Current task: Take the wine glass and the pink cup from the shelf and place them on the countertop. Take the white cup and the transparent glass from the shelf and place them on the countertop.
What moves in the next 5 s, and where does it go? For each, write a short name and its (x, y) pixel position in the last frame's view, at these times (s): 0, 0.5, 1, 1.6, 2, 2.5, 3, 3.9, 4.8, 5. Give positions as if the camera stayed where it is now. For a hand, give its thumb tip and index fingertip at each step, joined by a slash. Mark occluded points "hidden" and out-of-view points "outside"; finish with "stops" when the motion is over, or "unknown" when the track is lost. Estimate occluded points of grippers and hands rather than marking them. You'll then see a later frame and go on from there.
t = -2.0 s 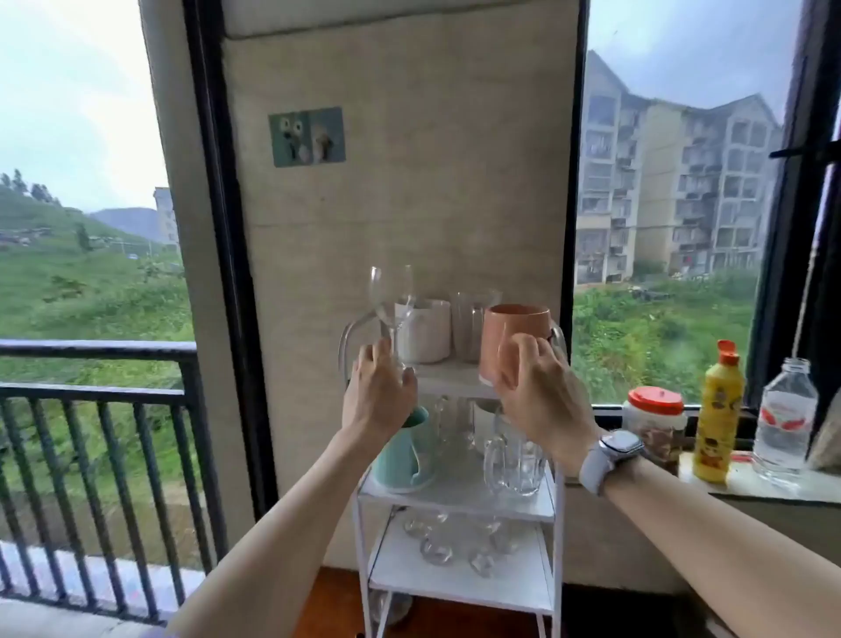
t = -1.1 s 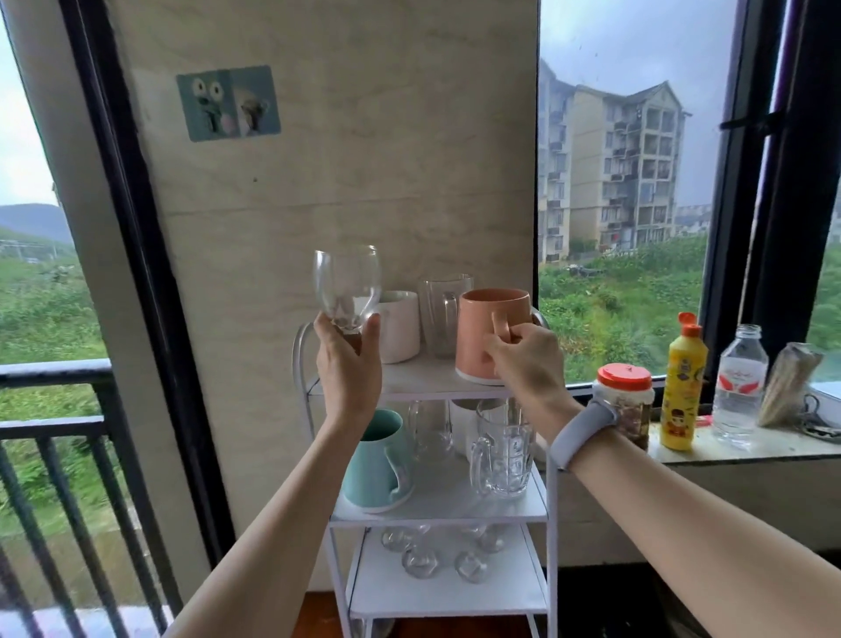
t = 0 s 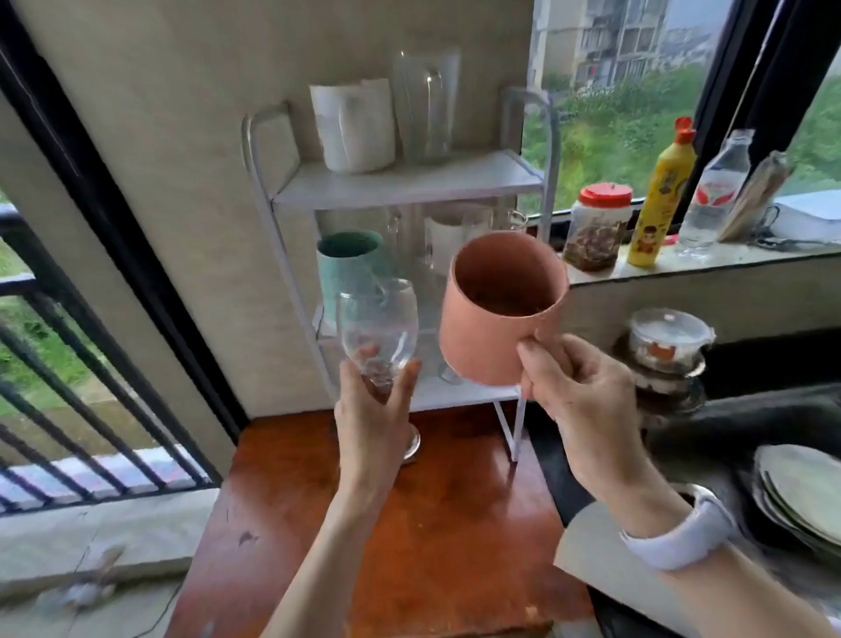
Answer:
clear wine glass: (378, 339) (728, 459) hidden hidden hidden hidden hidden hidden hidden hidden
pink mug: (502, 309) outside hidden hidden hidden hidden hidden hidden hidden hidden
left hand: (412, 360)/(386, 349) (736, 491)/(694, 460) unknown
right hand: (520, 341)/(530, 388) outside unknown

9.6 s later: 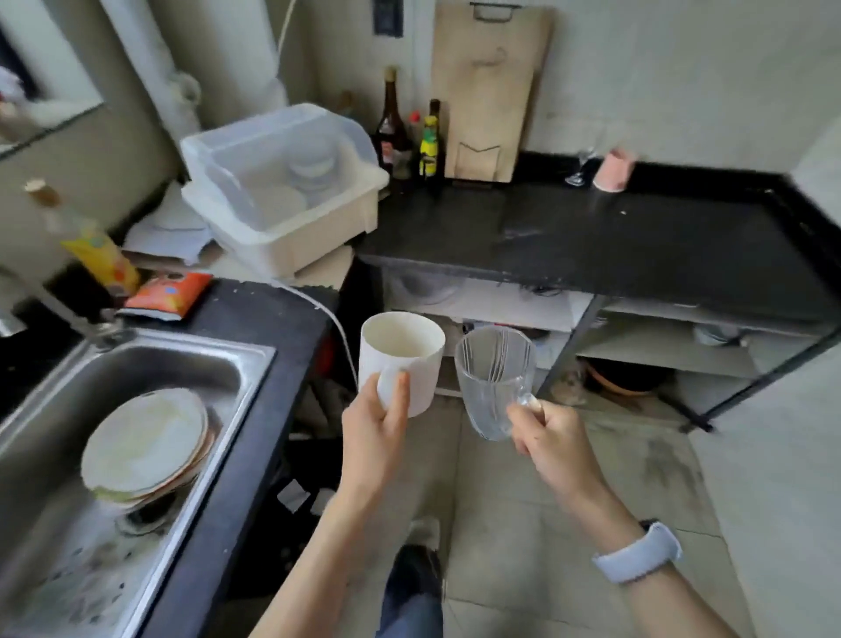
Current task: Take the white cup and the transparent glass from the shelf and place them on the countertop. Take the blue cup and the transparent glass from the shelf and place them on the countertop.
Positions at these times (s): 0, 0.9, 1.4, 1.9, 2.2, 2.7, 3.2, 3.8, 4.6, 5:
plain white mug: (401, 362) (575, 175) (656, 164) (654, 175) stops
ribbed clear glass mug: (495, 380) (633, 199) (698, 178) (691, 182) (687, 175) stops
left hand: (405, 367)/(408, 396) (579, 170)/(576, 187) (664, 157)/(661, 168) (662, 171)/(657, 179) (658, 174)/(657, 182) (656, 177)/(655, 183) (604, 146)/(597, 142) (390, 188)/(370, 186) unknown
right hand: (511, 403)/(534, 432) (635, 209)/(643, 210) (696, 184)/(696, 182) (688, 188)/(690, 190) (685, 178)/(680, 185) (683, 180)/(685, 184) (633, 143)/(627, 147) (427, 163)/(408, 166) unknown

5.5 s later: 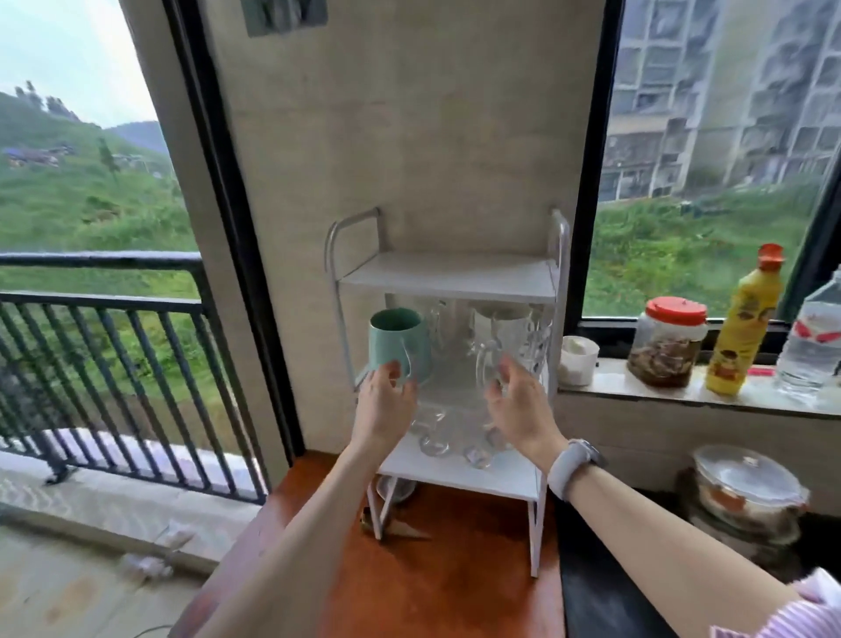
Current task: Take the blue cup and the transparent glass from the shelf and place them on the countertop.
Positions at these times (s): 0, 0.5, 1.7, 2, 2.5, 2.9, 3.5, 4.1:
blue-green mug: (399, 345) (397, 343) (412, 442) (540, 527) hidden hidden hidden hidden
faceted clear glass mug: (513, 350) (518, 351) (498, 506) (650, 604) hidden hidden hidden hidden
left hand: (412, 374)/(402, 362) (422, 354)/(420, 361) (414, 466)/(418, 489) (543, 548)/(540, 570) unknown
right hand: (487, 372)/(488, 361) (469, 353)/(457, 368) (515, 515)/(544, 558) (679, 626)/outside unknown

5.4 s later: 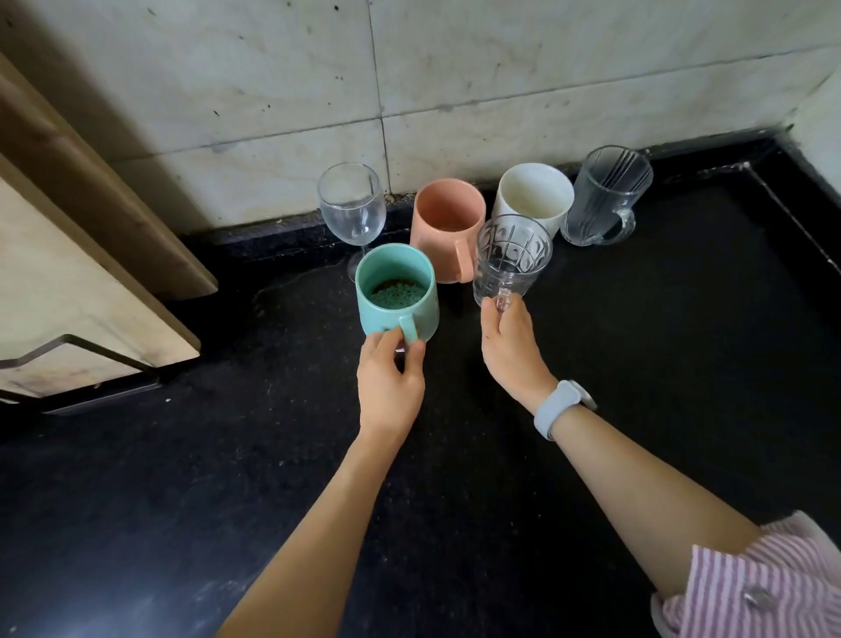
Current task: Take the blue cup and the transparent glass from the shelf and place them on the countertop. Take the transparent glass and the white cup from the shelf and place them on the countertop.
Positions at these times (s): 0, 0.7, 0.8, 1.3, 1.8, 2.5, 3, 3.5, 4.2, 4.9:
left hand: (416, 340)/(414, 347) (341, 392)/(316, 356) (250, 443)/(221, 403) unknown
right hand: (483, 297)/(484, 313) (427, 381)/(433, 340) (335, 419)/(336, 369) unknown

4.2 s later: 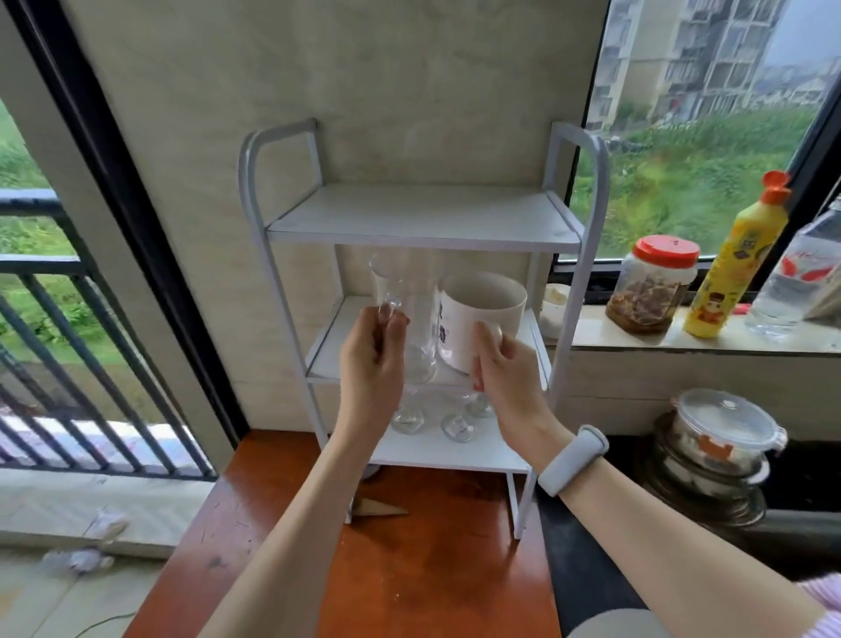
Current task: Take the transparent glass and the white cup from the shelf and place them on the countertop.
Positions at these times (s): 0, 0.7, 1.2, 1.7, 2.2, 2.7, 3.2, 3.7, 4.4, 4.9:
tall clear glass mug: (406, 316) (567, 586) hidden hidden hidden hidden hidden hidden hidden hidden
white mug with dark print: (480, 321) (645, 519) hidden hidden hidden hidden hidden hidden hidden hidden
left hand: (396, 312)/(405, 330) (517, 531)/(534, 567) unknown
right hand: (478, 323)/(475, 359) (663, 541)/(697, 633) unknown

